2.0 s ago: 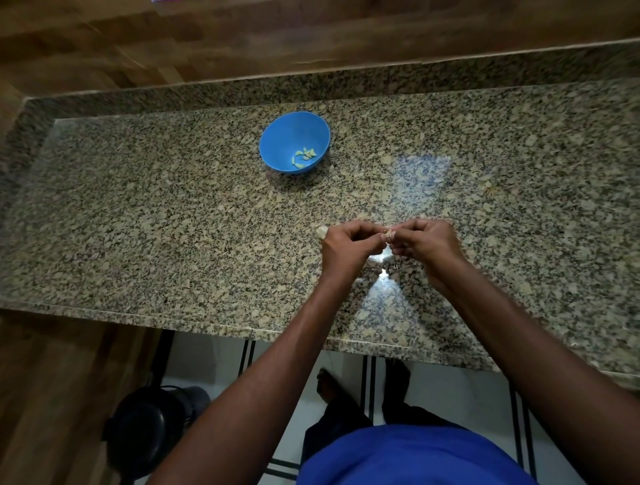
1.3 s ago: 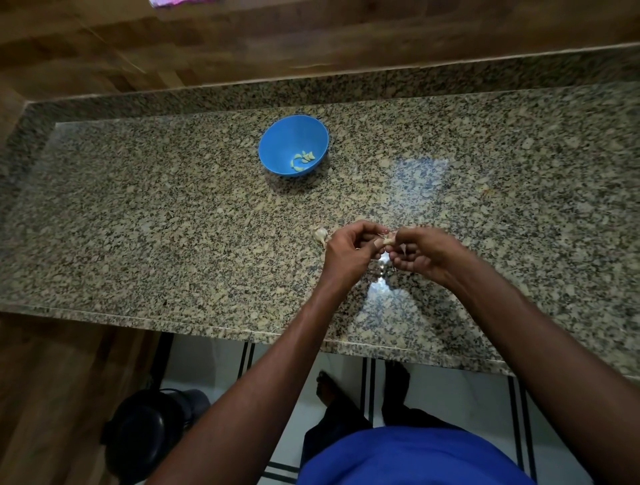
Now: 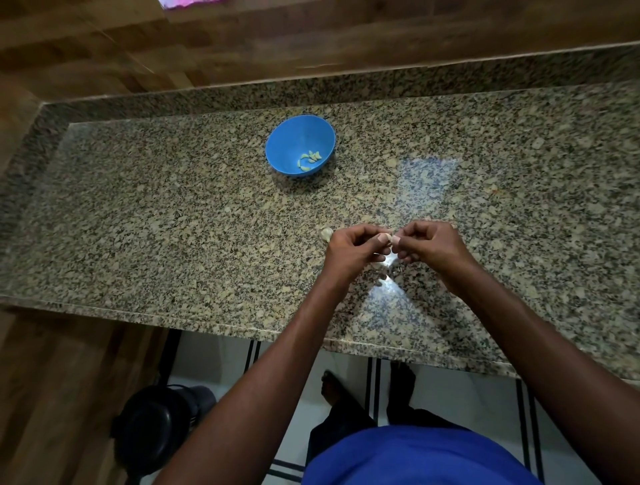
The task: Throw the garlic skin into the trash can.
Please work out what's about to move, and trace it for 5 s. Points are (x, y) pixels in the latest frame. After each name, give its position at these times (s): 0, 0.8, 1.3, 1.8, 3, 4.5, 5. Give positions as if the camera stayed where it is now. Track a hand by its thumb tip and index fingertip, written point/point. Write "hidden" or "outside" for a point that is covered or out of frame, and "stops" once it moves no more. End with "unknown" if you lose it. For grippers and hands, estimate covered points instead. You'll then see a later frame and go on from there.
small garlic clove: (391, 238) (393, 237) (396, 238) (395, 239) (422, 253) (403, 282) (370, 292)
left hand: (382, 240)/(384, 238) (391, 237)/(388, 232) (390, 241)/(391, 234) (389, 240)/(388, 236) (412, 277)/(401, 258) (370, 301)/(366, 299) (316, 298)/(320, 300)
right hand: (397, 242)/(399, 243) (399, 238)/(400, 240) (400, 241)/(401, 242) (399, 242)/(402, 240) (418, 253)/(425, 263) (404, 284)/(406, 284) (371, 294)/(374, 294)

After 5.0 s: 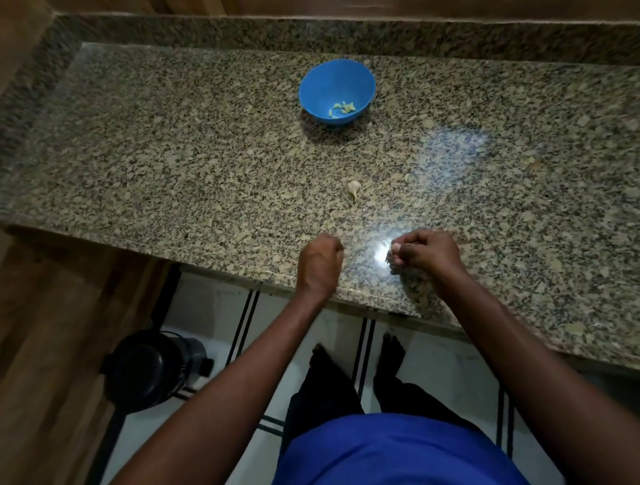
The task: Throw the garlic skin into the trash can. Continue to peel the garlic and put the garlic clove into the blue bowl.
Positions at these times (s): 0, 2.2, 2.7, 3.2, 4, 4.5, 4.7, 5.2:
small garlic clove: (395, 247) hidden hidden hidden hidden hidden (410, 204) (366, 156)
left hand: (336, 249)/(340, 252) (139, 372)/(140, 368) (136, 375)/(136, 369) (64, 383)/(62, 376) (178, 268)/(182, 266) (340, 212)/(341, 199) (341, 198)/(332, 173) (342, 198)/(331, 174)

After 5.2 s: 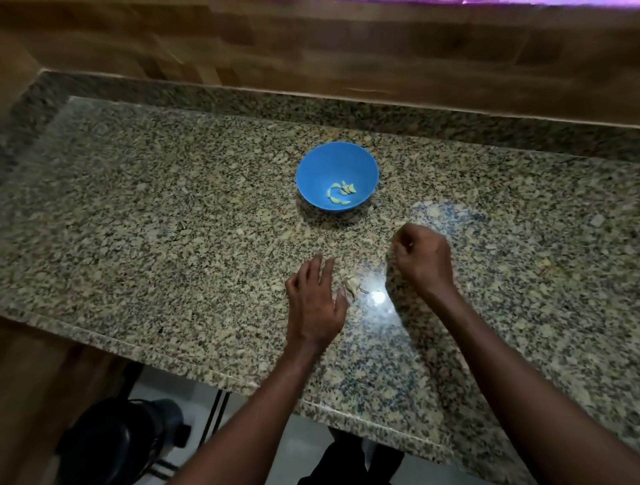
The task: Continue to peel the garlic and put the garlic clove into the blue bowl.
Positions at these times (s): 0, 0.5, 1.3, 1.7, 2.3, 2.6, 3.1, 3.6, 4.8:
small garlic clove: (366, 241) (324, 191) stops
partial garlic bulb: (352, 285) (352, 285) (366, 291) (398, 292) (419, 289) (422, 286) (422, 290) (415, 293) (410, 302)
left hand: (340, 292)/(328, 262) (342, 291)/(329, 261) (357, 294)/(360, 276) (391, 297)/(391, 286) (416, 294)/(417, 281) (425, 294)/(422, 281) (423, 297)/(419, 284) (417, 303)/(414, 288) (408, 308)/(407, 299)
right hand: (398, 243)/(396, 246) (345, 175)/(342, 173) (372, 291)/(375, 302) (411, 295)/(412, 306) (431, 295)/(427, 288) (433, 289)/(430, 285) (431, 296)/(426, 292) (419, 292)/(421, 295) (415, 307)/(410, 305)

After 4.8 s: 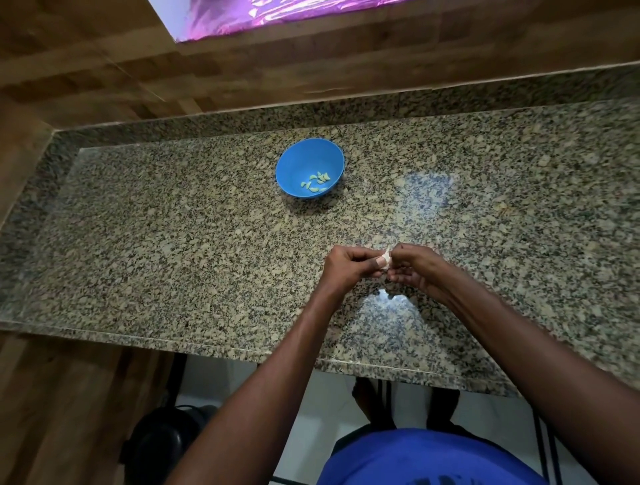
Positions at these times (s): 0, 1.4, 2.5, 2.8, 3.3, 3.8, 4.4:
partial garlic bulb: (385, 259) (385, 257) (348, 252) stops
left hand: (381, 263)/(381, 257) (380, 259)/(379, 253) (389, 278)/(391, 259) (390, 282)/(390, 258) (390, 285)/(390, 260) (390, 288)/(386, 257) (397, 294)/(388, 256)
right hand: (388, 263)/(384, 262) (392, 254)/(390, 258) (418, 268)/(420, 268) (412, 279)/(417, 278) (412, 284)/(417, 280) (415, 278)/(420, 278) (409, 281)/(418, 278)

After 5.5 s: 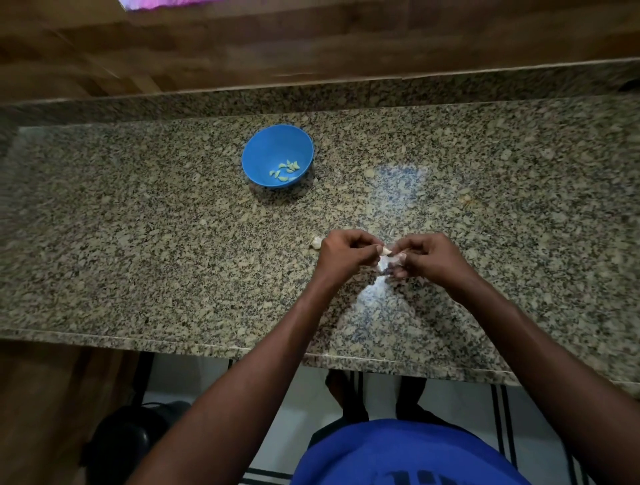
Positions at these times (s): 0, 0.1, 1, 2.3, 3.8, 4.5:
papery garlic skin: (398, 259) (401, 254) hidden (404, 274) (400, 268) (406, 270)
left hand: (377, 249)/(375, 247) (375, 245)/(374, 244) (380, 242)/(377, 247) (383, 254)/(380, 256) (378, 251)/(384, 244) (388, 259)/(385, 251)

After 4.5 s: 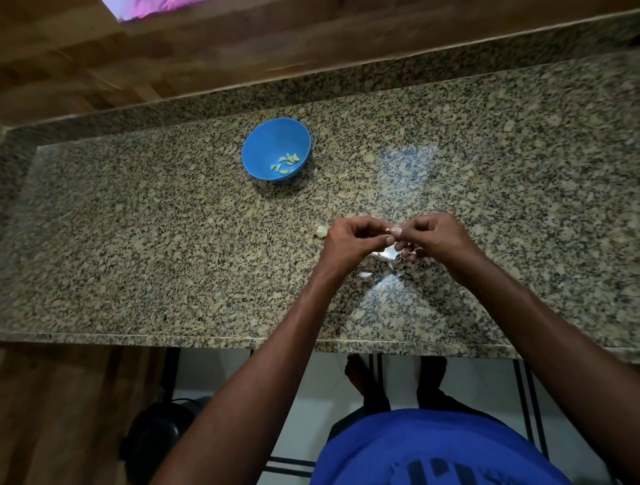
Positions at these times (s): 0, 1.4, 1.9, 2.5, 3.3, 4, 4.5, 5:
small garlic clove: (391, 232) (394, 233) (387, 224) (392, 228) (393, 231) (389, 226) (385, 219) (381, 213)
left hand: (389, 240)/(387, 233) (387, 237)/(388, 231) (383, 228)/(384, 222) (387, 233)/(386, 221) (387, 233)/(387, 226) (382, 227)/(385, 226) (371, 211)/(371, 210) (371, 210)/(376, 202)
right hand: (396, 234)/(399, 241) (400, 240)/(396, 240) (406, 241)/(409, 240) (395, 231)/(393, 235) (394, 238)/(389, 236) (401, 244)/(397, 243) (405, 245)/(402, 251) (415, 250)/(407, 253)

